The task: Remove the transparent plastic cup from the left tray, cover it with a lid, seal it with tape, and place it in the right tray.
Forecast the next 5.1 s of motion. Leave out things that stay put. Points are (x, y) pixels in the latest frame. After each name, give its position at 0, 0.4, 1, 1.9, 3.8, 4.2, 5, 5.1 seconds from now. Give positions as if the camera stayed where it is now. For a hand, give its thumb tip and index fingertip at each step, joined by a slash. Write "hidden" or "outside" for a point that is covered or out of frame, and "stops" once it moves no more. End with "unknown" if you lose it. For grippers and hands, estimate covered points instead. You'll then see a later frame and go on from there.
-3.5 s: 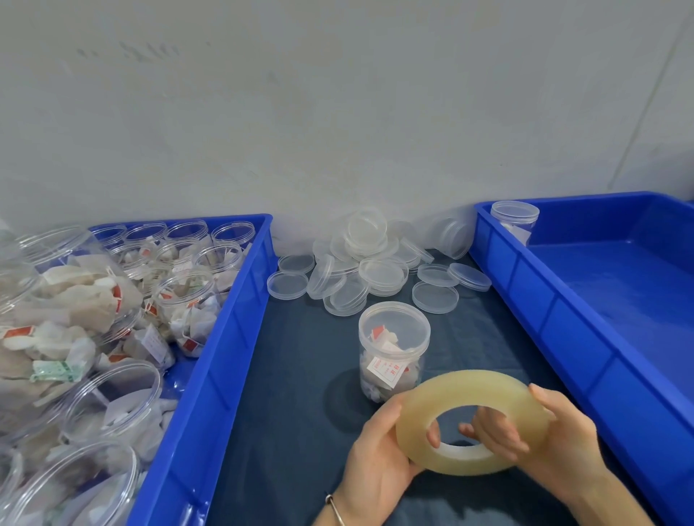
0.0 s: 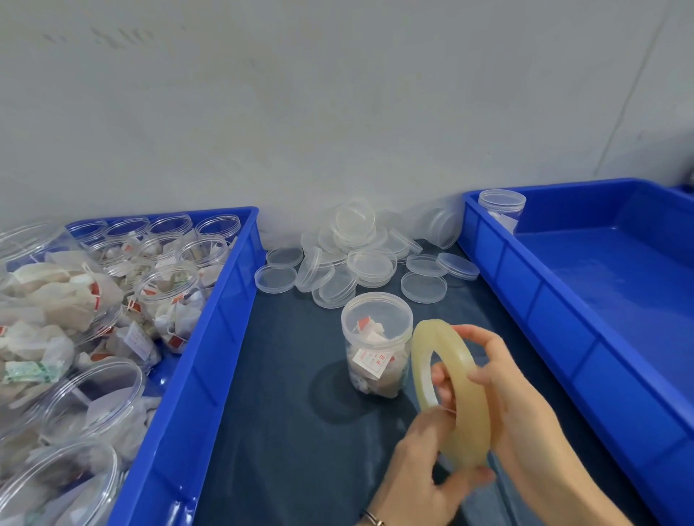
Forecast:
roll of clear yellowish tape: (451, 395) (459, 409) (473, 432) (455, 433) hidden (469, 381) (446, 418) (444, 418)

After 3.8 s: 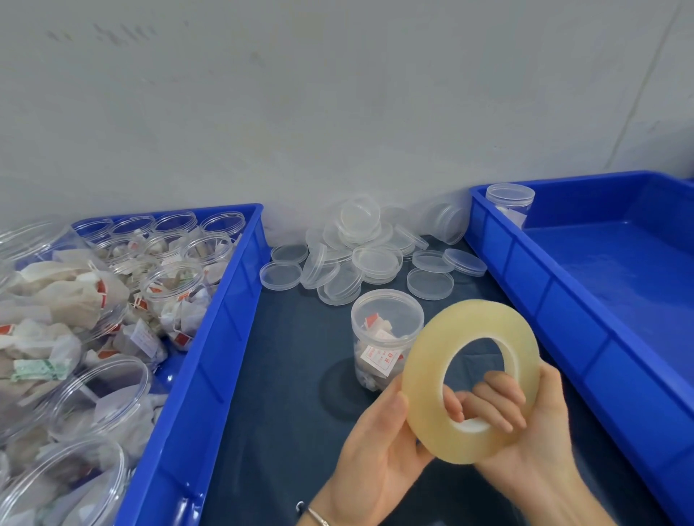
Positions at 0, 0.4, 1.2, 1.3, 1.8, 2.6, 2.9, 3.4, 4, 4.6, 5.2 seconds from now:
roll of clear yellowish tape: hidden (478, 380) (455, 418) (452, 418) (448, 397) (433, 404) (430, 404) (433, 435) (458, 414) (455, 417) (443, 404)

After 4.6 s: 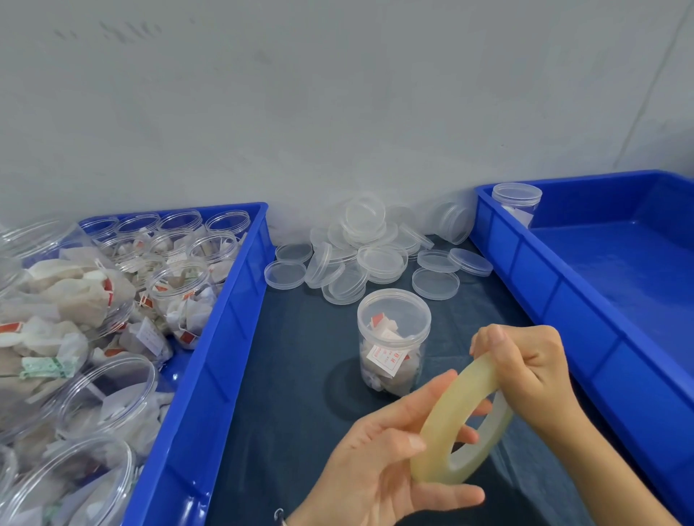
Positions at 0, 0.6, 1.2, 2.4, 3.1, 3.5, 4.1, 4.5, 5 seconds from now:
roll of clear yellowish tape: (464, 418) (452, 404) (455, 398) (460, 353) (445, 403) (446, 404) (443, 404) (463, 400) (492, 385)
left hand: (434, 431)/(458, 375) (423, 430)/(444, 369) (427, 418)/(451, 362) (433, 399)/(458, 375) (434, 403)/(451, 402) (434, 413)/(452, 405) (440, 416)/(441, 412) (417, 377)/(427, 351) (425, 377)/(426, 365)
right hand: (482, 321)/(493, 375) (457, 323)/(476, 360) (473, 317)/(475, 354) (501, 275)/(455, 270) (438, 394)/(412, 407) (431, 411)/(406, 411) (456, 384)/(416, 401) (458, 400)/(467, 406) (497, 441)/(475, 403)

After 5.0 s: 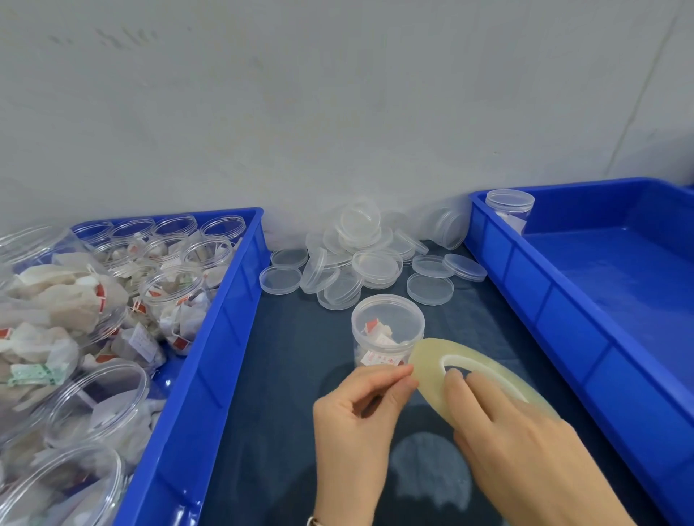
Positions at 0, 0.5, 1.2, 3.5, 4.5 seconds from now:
roll of clear yellowish tape: (484, 390) (498, 369) (487, 376) (487, 335) (495, 325)
left hand: (417, 383)/(419, 371) (416, 359)/(425, 360) (421, 355)/(424, 367) (413, 313)/(421, 323) (354, 356)/(357, 349)
right hand: (489, 447)/(467, 409) (514, 422)/(495, 393) (497, 403)/(467, 376) (473, 359)/(476, 295) (433, 354)/(420, 321)

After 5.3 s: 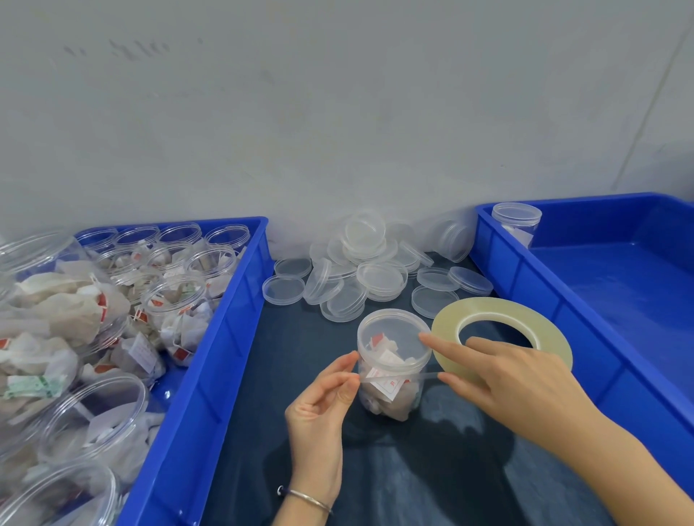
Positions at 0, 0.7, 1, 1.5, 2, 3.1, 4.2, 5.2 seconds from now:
roll of clear yellowish tape: (502, 344) (498, 344) (499, 345) (499, 344) (500, 344) (510, 311) (429, 300) (467, 306)
left hand: (358, 383)/(361, 378) (357, 378)/(361, 378) (359, 367)/(362, 360) (363, 363)/(361, 343) (369, 358)/(364, 346) (394, 397)/(373, 334) (384, 399)/(383, 304) (407, 389)/(384, 322)
right hand: (443, 398)/(425, 351) (444, 371)/(413, 324) (439, 368)/(414, 324) (437, 368)/(411, 324) (436, 367)/(410, 323) (498, 339)/(514, 342) (411, 319)/(431, 323) (475, 340)/(480, 333)

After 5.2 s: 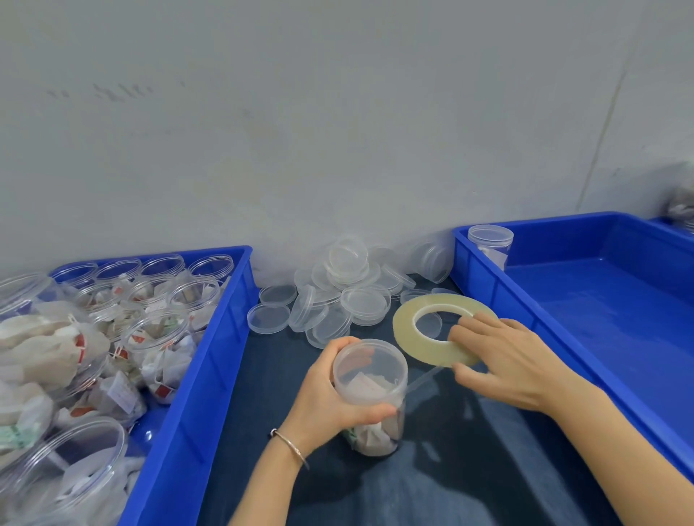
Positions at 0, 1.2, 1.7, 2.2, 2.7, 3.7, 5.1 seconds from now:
roll of clear yellowish tape: (446, 330) (442, 341) (430, 341) (425, 337) (435, 335) (420, 369) (409, 371)
lidded transparent plastic cup with packets: (371, 397) (381, 400) (371, 390) (368, 397) (371, 390) (342, 354) (548, 237)
left hand: (392, 416)/(367, 348) (427, 376)/(404, 343) (413, 362)/(403, 351) (412, 366)/(400, 355) (411, 367)/(406, 352) (363, 330)/(362, 324) (549, 255)/(548, 228)
right hand: (454, 363)/(460, 355) (426, 359)/(435, 352) (413, 357)/(426, 360) (407, 354)/(419, 355) (411, 349)/(427, 356) (390, 381)/(404, 380) (536, 247)/(561, 225)

